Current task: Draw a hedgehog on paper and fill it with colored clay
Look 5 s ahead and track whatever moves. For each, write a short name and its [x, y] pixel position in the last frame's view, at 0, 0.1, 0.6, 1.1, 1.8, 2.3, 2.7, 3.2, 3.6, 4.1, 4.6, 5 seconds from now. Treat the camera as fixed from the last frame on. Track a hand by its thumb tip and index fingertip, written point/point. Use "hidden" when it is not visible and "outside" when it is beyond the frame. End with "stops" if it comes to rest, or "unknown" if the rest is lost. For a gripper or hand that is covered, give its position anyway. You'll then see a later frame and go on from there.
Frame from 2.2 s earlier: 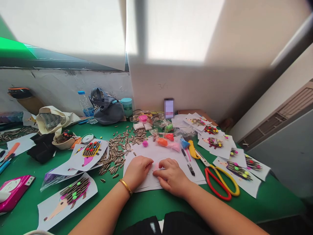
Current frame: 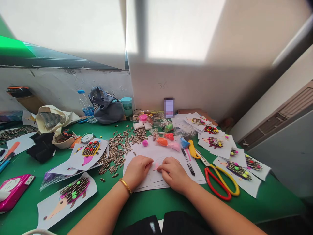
right hand: [163, 171]/[157, 171] [163, 172]/[156, 172] [165, 169]/[160, 170] [161, 175]/[154, 169] [163, 171]/[155, 162] [164, 169]/[156, 162] [162, 174]/[154, 169] [161, 177]/[153, 172] [167, 165]/[161, 160] [167, 165]/[161, 159] [168, 164]/[162, 159] [178, 149]/[171, 141]

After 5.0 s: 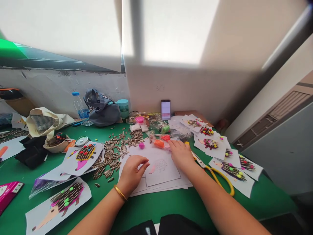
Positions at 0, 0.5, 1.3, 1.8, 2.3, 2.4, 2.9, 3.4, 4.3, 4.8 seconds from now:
bag of light pink clay: [169, 146] [158, 160] [156, 160] [161, 159] [173, 149] stops
left hand: [148, 163]/[148, 163] [149, 162]/[149, 161] [155, 168]/[156, 160] [150, 164]/[151, 162] [153, 176]/[152, 158] [153, 180]/[153, 161] stops
right hand: [175, 151]/[168, 143] [163, 164]/[157, 153] [160, 165]/[155, 154] [164, 164]/[158, 153] [177, 152]/[171, 144] [172, 157]/[165, 151] [161, 173]/[153, 171] [157, 177]/[151, 176] [160, 172]/[153, 170] [161, 170]/[153, 168]

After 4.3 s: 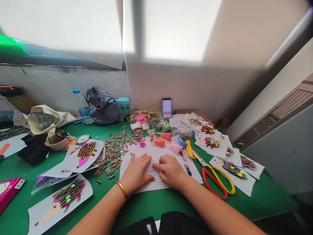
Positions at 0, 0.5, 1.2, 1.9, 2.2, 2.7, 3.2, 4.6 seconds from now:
bag of black clay: [183, 135] [183, 135] [183, 135] [163, 155] [162, 159] [163, 161] stops
left hand: [153, 177]/[153, 160] [153, 178]/[153, 159] [152, 175]/[154, 157] [153, 156]/[155, 153] [154, 155]/[157, 153] [155, 162]/[157, 160] [155, 163]/[157, 161] [157, 163]/[154, 164]
right hand: [161, 170]/[153, 168] [162, 168]/[154, 166] [184, 133]/[188, 138] [169, 155]/[163, 151] [166, 160]/[162, 156] [163, 165]/[159, 160] [165, 165]/[160, 162] [165, 164]/[161, 162]

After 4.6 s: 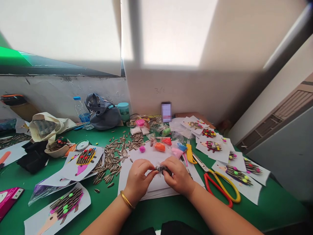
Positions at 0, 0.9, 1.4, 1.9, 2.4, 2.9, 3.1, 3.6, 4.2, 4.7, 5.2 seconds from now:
bag of black clay: [163, 169] [163, 169] [163, 169] [163, 169] [162, 169] [167, 162] [168, 158] [167, 159] stops
left hand: [157, 170]/[153, 171] [154, 168]/[157, 166] [154, 168]/[158, 164] [157, 169]/[154, 170] [152, 164]/[154, 167] [150, 161]/[151, 165] [152, 163]/[150, 166] [152, 168]/[153, 170] [152, 166]/[152, 169] [152, 170]/[155, 170] [153, 171]/[156, 171]
right hand: [165, 170]/[161, 169] [166, 171]/[161, 169] [166, 170]/[161, 168] [166, 171]/[161, 169] [165, 171]/[161, 169] [170, 163]/[166, 162] [171, 159]/[168, 159] [169, 159]/[166, 160] stops

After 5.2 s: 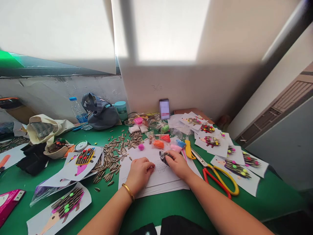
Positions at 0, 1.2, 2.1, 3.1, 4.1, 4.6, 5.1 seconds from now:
bag of black clay: [164, 157] [164, 158] [171, 153] hidden [173, 154] stops
small bag of brown clay: [151, 138] [151, 138] [151, 138] [149, 138] [157, 161] [156, 163] [156, 163]
left hand: [152, 168]/[155, 168] [151, 168]/[156, 169] [147, 165]/[152, 162] [148, 165]/[152, 162] [151, 164]/[155, 161] [155, 165]/[156, 163] [154, 165]/[155, 165]
right hand: [167, 157]/[164, 158] [166, 157]/[164, 158] [173, 154]/[170, 152] [151, 140]/[157, 140] [161, 165]/[155, 156] [160, 168]/[156, 161] [160, 168]/[155, 162]

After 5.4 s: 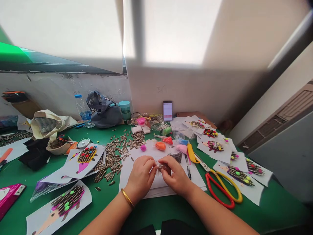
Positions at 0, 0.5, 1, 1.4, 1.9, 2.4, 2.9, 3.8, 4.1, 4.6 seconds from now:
small bag of brown clay: [160, 166] [162, 167] [162, 167] [162, 165] [163, 164] [164, 163] [167, 159] [173, 151] [171, 153] [166, 157]
left hand: [155, 167]/[156, 168] [157, 167]/[157, 167] [157, 168]/[157, 167] [154, 164]/[154, 166] [154, 164]/[157, 162] [151, 161]/[152, 164] [154, 163]/[154, 163] [155, 164]/[154, 164] [153, 162]/[153, 164] [152, 165]/[153, 165]
right hand: [164, 171]/[158, 163] [165, 170]/[160, 163] [165, 170]/[160, 163] [165, 168]/[161, 162] [166, 166]/[161, 160] [166, 165]/[161, 159] [168, 161]/[165, 155] [175, 150]/[173, 147] [172, 153]/[170, 149] [168, 158]/[165, 154]

